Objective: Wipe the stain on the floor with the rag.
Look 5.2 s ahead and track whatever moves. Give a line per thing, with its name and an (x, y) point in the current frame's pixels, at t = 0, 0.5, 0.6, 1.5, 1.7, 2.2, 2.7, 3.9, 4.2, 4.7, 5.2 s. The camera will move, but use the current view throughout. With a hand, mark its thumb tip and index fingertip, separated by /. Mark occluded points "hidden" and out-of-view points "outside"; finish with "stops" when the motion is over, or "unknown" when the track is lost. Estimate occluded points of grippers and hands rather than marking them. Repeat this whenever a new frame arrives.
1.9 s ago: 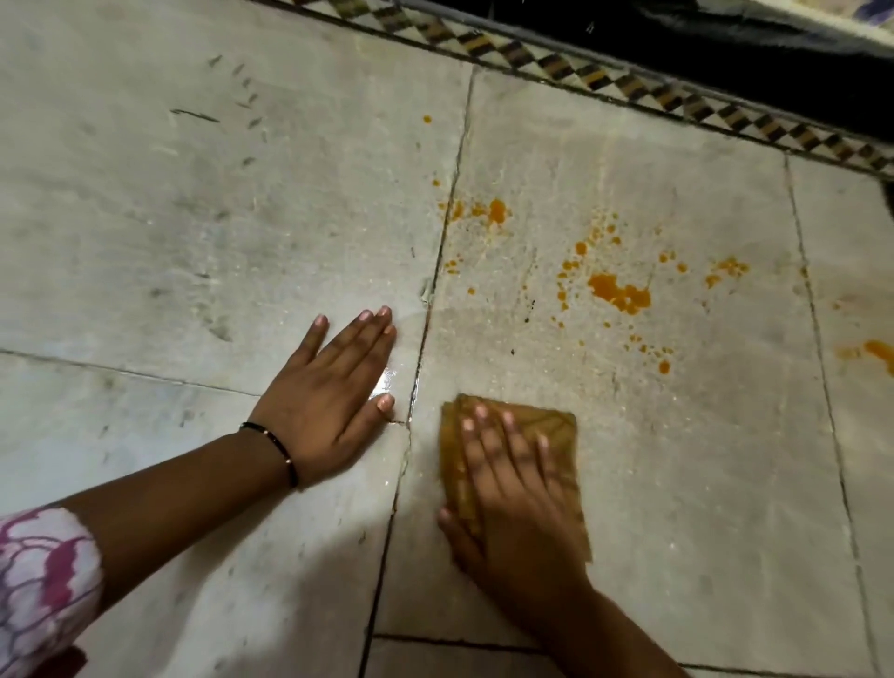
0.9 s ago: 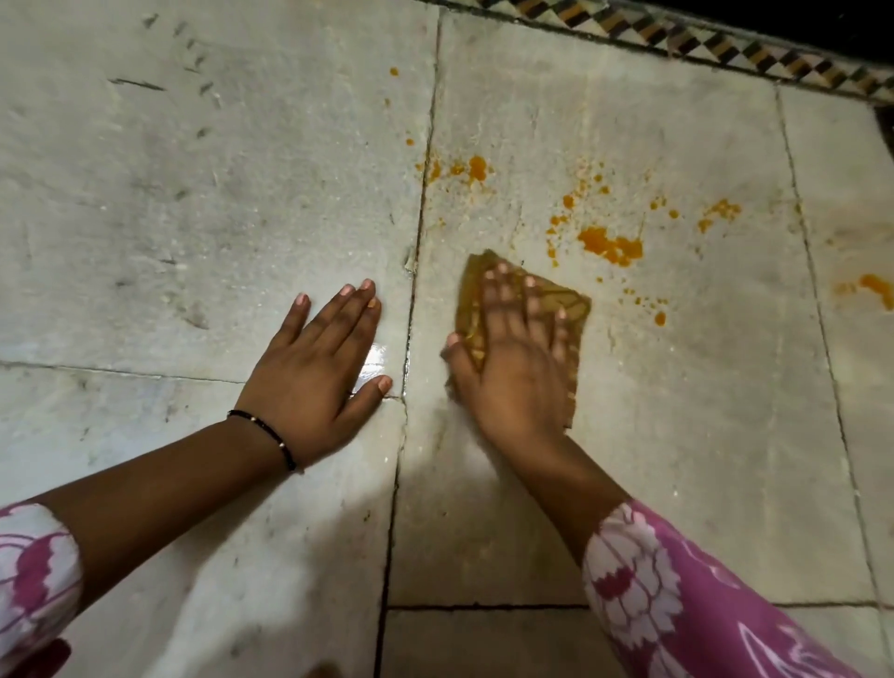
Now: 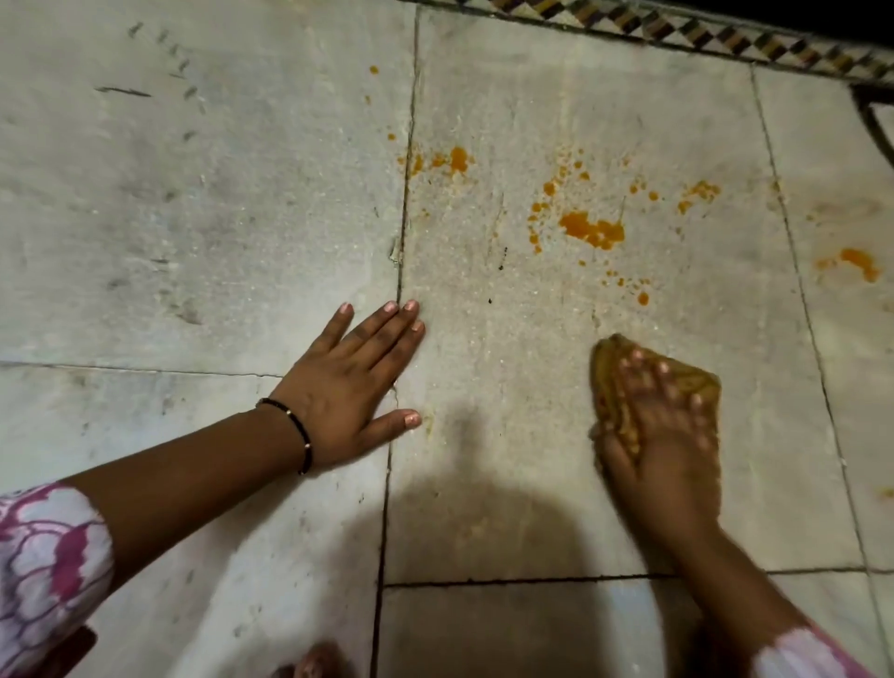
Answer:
mustard yellow rag: (657, 412) (656, 391) (685, 379) (581, 304) (526, 320) (500, 268) (480, 239) (532, 298) (603, 431) (488, 424) (521, 383)
left hand: (422, 409)/(415, 324) (417, 409)/(413, 327) (416, 408)/(414, 326) (415, 411)/(413, 327) (416, 409)/(414, 325) (416, 406)/(412, 321) (416, 402)/(365, 292) (418, 400)/(372, 299) (415, 402)/(372, 301) (398, 370)/(374, 300) (399, 370)/(373, 299)
right hand: (601, 426)/(623, 358) (609, 410)/(620, 344) (638, 391)/(658, 330) (521, 306)/(543, 246) (470, 346)/(473, 277) (439, 280)/(453, 211) (423, 241)/(432, 187) (478, 305)/(483, 246) (558, 462)/(550, 391) (439, 481)/(418, 395) (473, 413)/(467, 335)

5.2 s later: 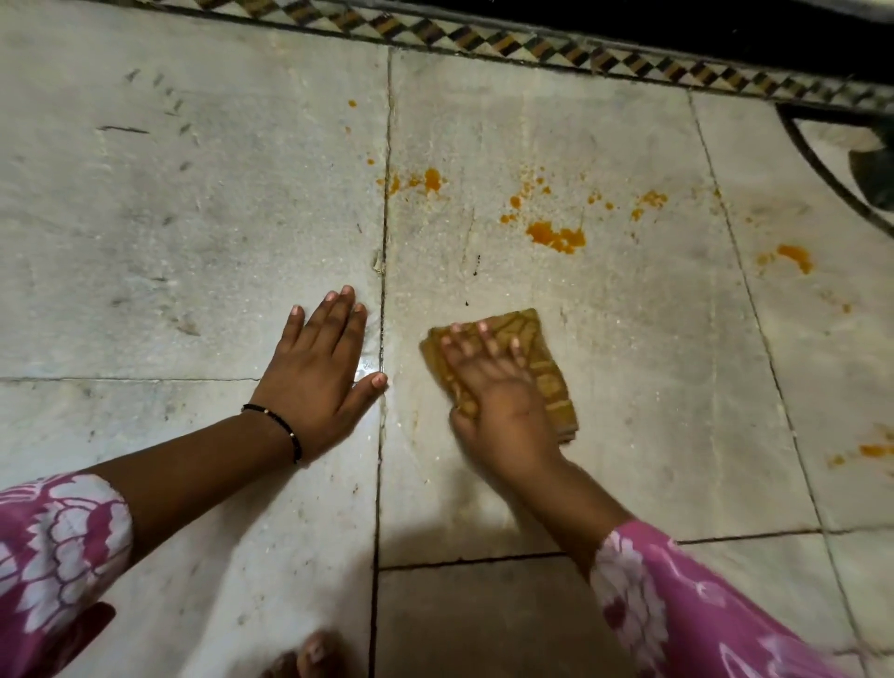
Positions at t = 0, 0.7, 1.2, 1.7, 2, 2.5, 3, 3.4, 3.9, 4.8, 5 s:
mustard yellow rag: (499, 377) (494, 419) (623, 394) (522, 423) (602, 375) (637, 352) (565, 278) (559, 201) (591, 251) (503, 245) (595, 339)
left hand: (385, 368)/(358, 307) (399, 377)/(385, 308) (448, 329)/(436, 265) stops
right hand: (455, 405)/(446, 334) (496, 420)/(475, 360) (590, 409)/(607, 355) (532, 400)/(520, 375) (672, 334)/(689, 318) (594, 371)/(616, 320) (531, 309)/(531, 251) (522, 212)/(526, 171) (549, 255)/(563, 208) (459, 285)/(461, 231) (550, 376)/(565, 321)

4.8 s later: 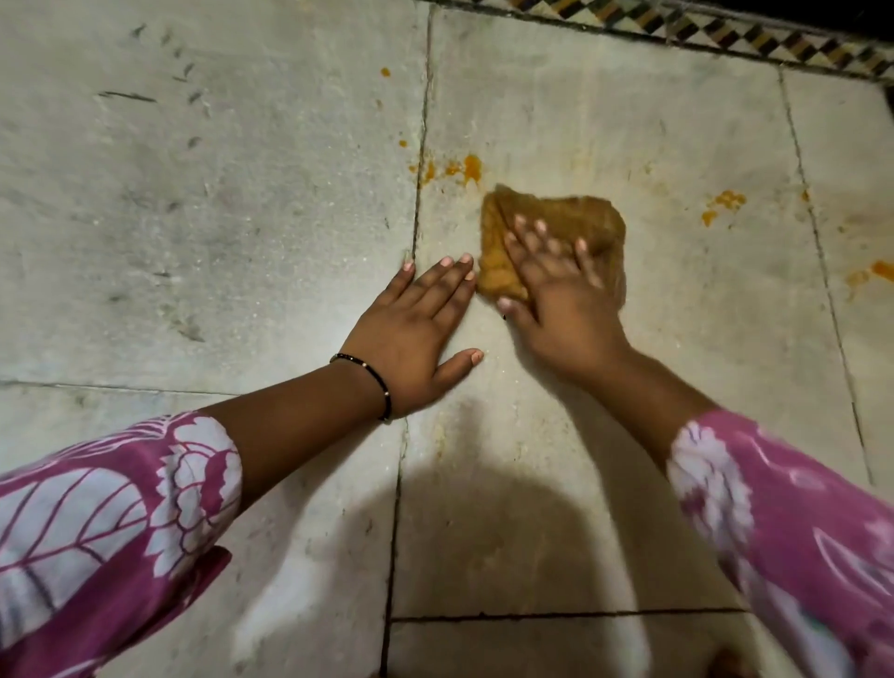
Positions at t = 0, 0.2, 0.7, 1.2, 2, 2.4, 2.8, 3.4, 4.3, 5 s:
mustard yellow rag: (552, 252) (652, 369) (586, 349) (588, 296) (610, 348) (474, 282) (526, 194) (409, 122) (540, 151) (614, 279)
left hand: (480, 347)/(470, 269) (481, 346)/(472, 268) (481, 346)/(472, 268) (482, 347)/(472, 268) (463, 316)/(442, 229) (388, 256)/(326, 173) (388, 258)/(329, 176) (389, 253)/(330, 176) (387, 254)/(330, 175) (400, 295)/(385, 208)
right hand: (498, 296)/(504, 232) (598, 412)/(619, 345) (524, 397)/(536, 316) (517, 308)/(545, 241) (556, 371)/(613, 291) (407, 305)/(435, 220) (478, 212)/(493, 133) (359, 158)/(357, 80) (477, 153)/(507, 88) (572, 316)/(566, 228)

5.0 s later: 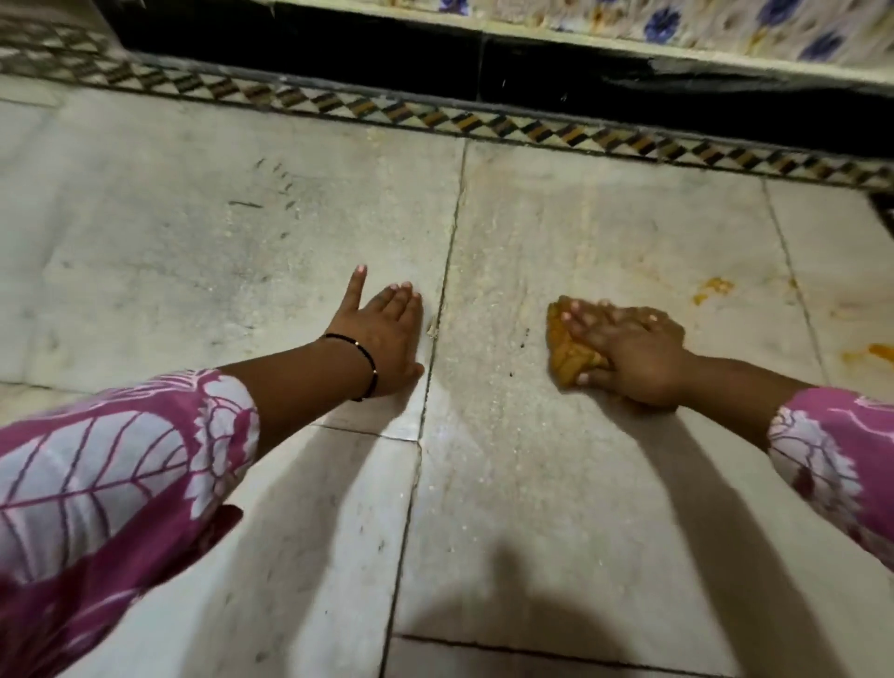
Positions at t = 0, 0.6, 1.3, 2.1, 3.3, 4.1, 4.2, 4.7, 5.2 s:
mustard yellow rag: (608, 347) (722, 411) (686, 344) (740, 320) (684, 289) (695, 250) (657, 235) (763, 291) (802, 406)
left hand: (424, 351)/(417, 283) (517, 349)/(521, 278) (606, 384)/(577, 330) stops
right hand: (570, 376)/(565, 303) (675, 459)/(650, 361) (649, 377)/(623, 323) (724, 360)/(690, 308) (655, 306)/(641, 247) (655, 251)/(661, 201) (608, 237)/(622, 194) (736, 292)/(725, 240) (770, 430)/(740, 365)

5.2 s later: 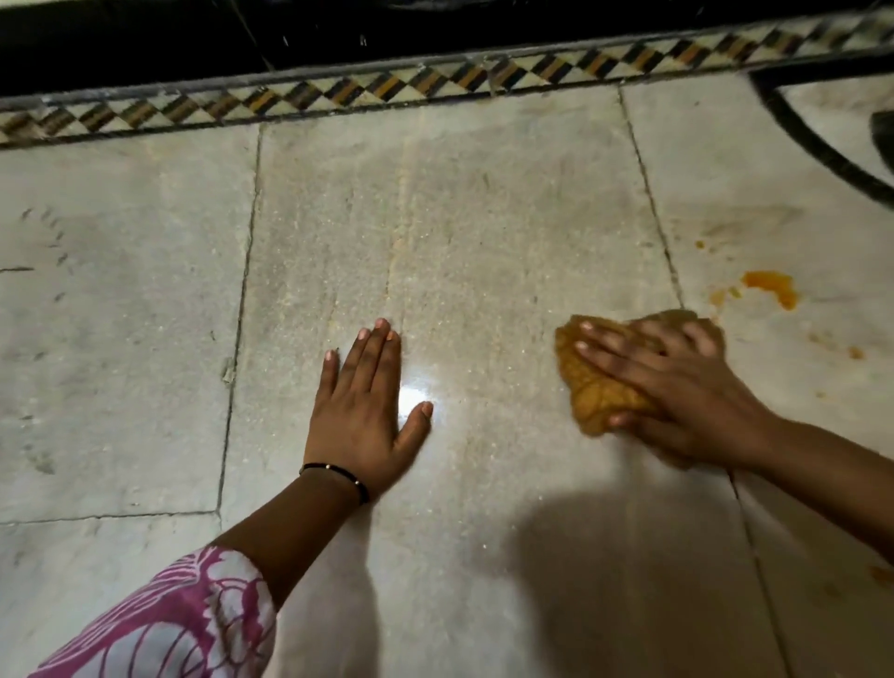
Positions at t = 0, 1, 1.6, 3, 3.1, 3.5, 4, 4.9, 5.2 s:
mustard yellow rag: (637, 383) (733, 392) (802, 408) outside (878, 538) outside outside outside outside
left hand: (425, 398)/(391, 334) (622, 509)/(579, 387) (626, 506)/(584, 383) (750, 608)/(734, 490) (748, 607)/(731, 490) (757, 611)/(729, 490) (805, 581)/(796, 470) (800, 578)/(792, 472) (798, 577)/(794, 473)
right hand: (602, 419)/(574, 342) (657, 398)/(675, 321) (716, 391)/(764, 332) (861, 554)/outside (785, 522)/(827, 453) outside outside outside outside

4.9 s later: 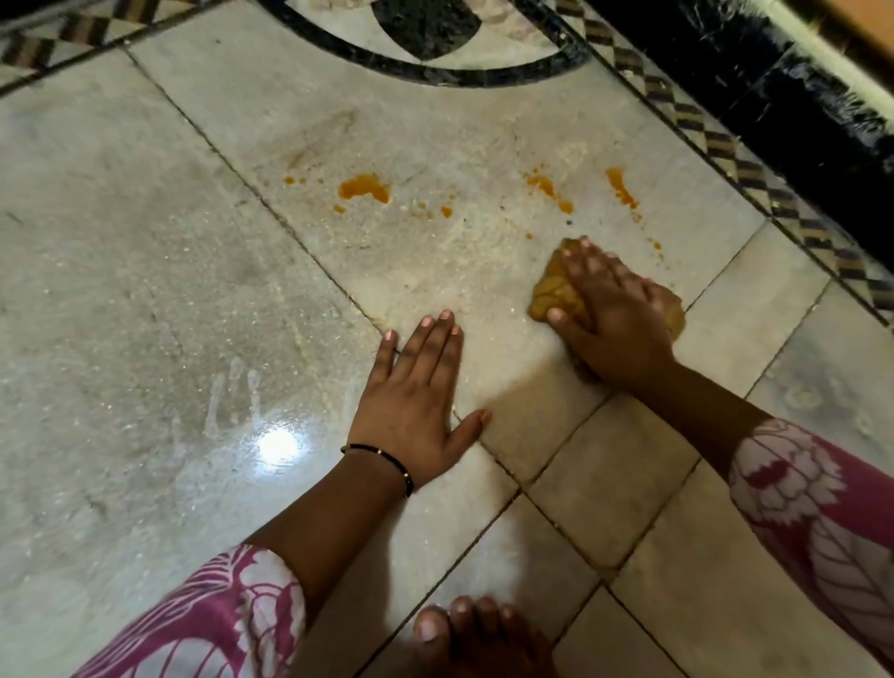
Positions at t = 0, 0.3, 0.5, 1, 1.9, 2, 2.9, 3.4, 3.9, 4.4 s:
mustard yellow rag: (603, 301) (590, 365) (595, 300) (625, 363) (645, 303) (585, 324) (692, 333) (592, 314) (596, 171) (616, 165)
left hand: (483, 403)/(450, 328) (482, 403)/(451, 328) (484, 402)/(450, 327) (482, 402)/(450, 328) (485, 402)/(451, 327) (483, 402)/(450, 328) (497, 352)/(457, 280) stops
right hand: (551, 309)/(565, 247) (547, 396)/(541, 325) (545, 309)/(561, 242) (591, 388)/(577, 320) (584, 304)/(628, 245) (528, 354)/(550, 277) (648, 351)/(650, 293) (546, 341)/(548, 278) (550, 157)/(577, 115) (578, 169)/(587, 129)

